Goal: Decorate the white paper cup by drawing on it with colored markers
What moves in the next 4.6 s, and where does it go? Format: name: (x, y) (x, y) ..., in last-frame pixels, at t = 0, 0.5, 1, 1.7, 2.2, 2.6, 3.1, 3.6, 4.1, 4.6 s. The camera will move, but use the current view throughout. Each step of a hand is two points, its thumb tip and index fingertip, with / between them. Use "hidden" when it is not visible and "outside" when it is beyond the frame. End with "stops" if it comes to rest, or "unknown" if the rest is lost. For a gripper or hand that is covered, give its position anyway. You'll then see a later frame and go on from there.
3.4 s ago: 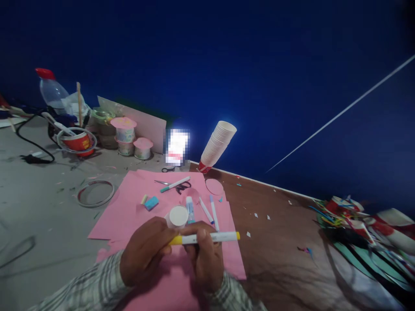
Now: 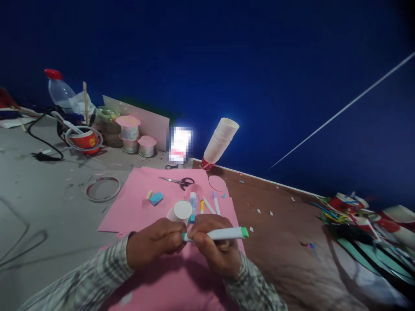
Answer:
white marker with green end: (217, 234) (220, 242) (282, 199) (199, 222) (212, 210) (239, 205) (213, 230) (211, 230) (212, 229) (214, 227)
green marker cap: (184, 237) (183, 246) (159, 211) hidden hidden hidden hidden hidden hidden hidden
left hand: (182, 236)/(178, 258) (186, 254)/(185, 262) (152, 210)/(154, 231) (180, 236)/(177, 205) (191, 242)/(192, 208) (185, 226)/(189, 205) (183, 226)/(186, 205) stops
right hand: (195, 232)/(184, 240) (210, 247)/(190, 251) (294, 197)/(276, 191) (185, 226)/(188, 206) (192, 208)/(199, 201) (236, 202)/(220, 191) (202, 221)/(198, 214) (200, 221)/(195, 214) (201, 219)/(197, 213) (203, 218)/(198, 213)

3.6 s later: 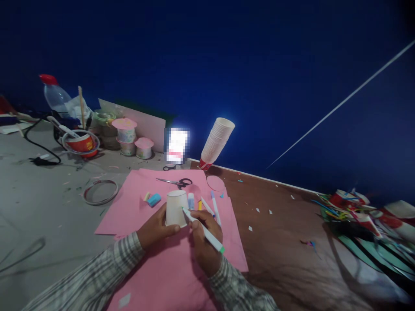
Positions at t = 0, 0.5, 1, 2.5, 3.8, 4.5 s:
right hand: (196, 222)/(190, 214) (198, 220)/(193, 213) (200, 219)/(194, 213) (204, 217)/(196, 216) (195, 222)/(191, 209) (195, 220)/(192, 211)

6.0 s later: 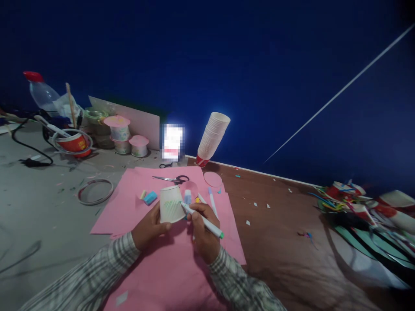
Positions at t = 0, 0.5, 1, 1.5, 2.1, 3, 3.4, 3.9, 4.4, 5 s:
white marker with green end: (202, 220) (205, 220) (201, 226) (205, 219) (206, 217) (206, 216) (206, 217) (206, 217) (203, 220) (210, 213)
right hand: (195, 213)/(190, 208) (198, 213)/(191, 211) (194, 219)/(186, 220) (199, 211)/(191, 210) (199, 210)/(192, 208) (199, 208)/(194, 205) (198, 210)/(193, 206) (200, 209)/(193, 207) (195, 212)/(188, 209) (207, 206)/(200, 195)

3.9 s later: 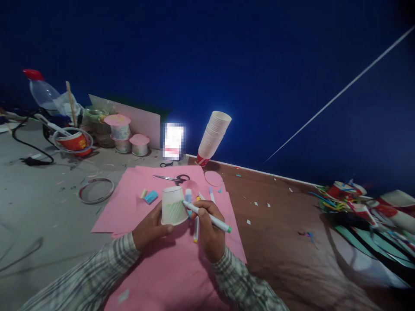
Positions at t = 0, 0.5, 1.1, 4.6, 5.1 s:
white marker with green end: (207, 216) (203, 220) (211, 212) (210, 224) (213, 224)
left hand: (174, 228)/(178, 200) (175, 228)/(177, 200) (172, 220)/(179, 200) (169, 207)/(171, 199) (169, 206)/(171, 198)
right hand: (201, 209)/(194, 206) (196, 212)/(189, 209) (207, 205)/(200, 194) (203, 217)/(196, 215) (207, 215)/(198, 214)

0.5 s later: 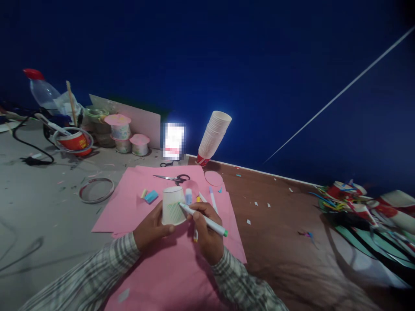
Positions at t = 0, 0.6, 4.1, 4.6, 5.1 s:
white marker with green end: (204, 219) (211, 212) (210, 224) (213, 224) (214, 222)
left hand: (175, 228)/(178, 200) (172, 220)/(179, 199) (170, 207)/(172, 199) stops
right hand: (196, 212)/(189, 208) (208, 205)/(201, 194) (203, 217)/(197, 215) (207, 215)/(198, 214) (209, 215)/(201, 213)

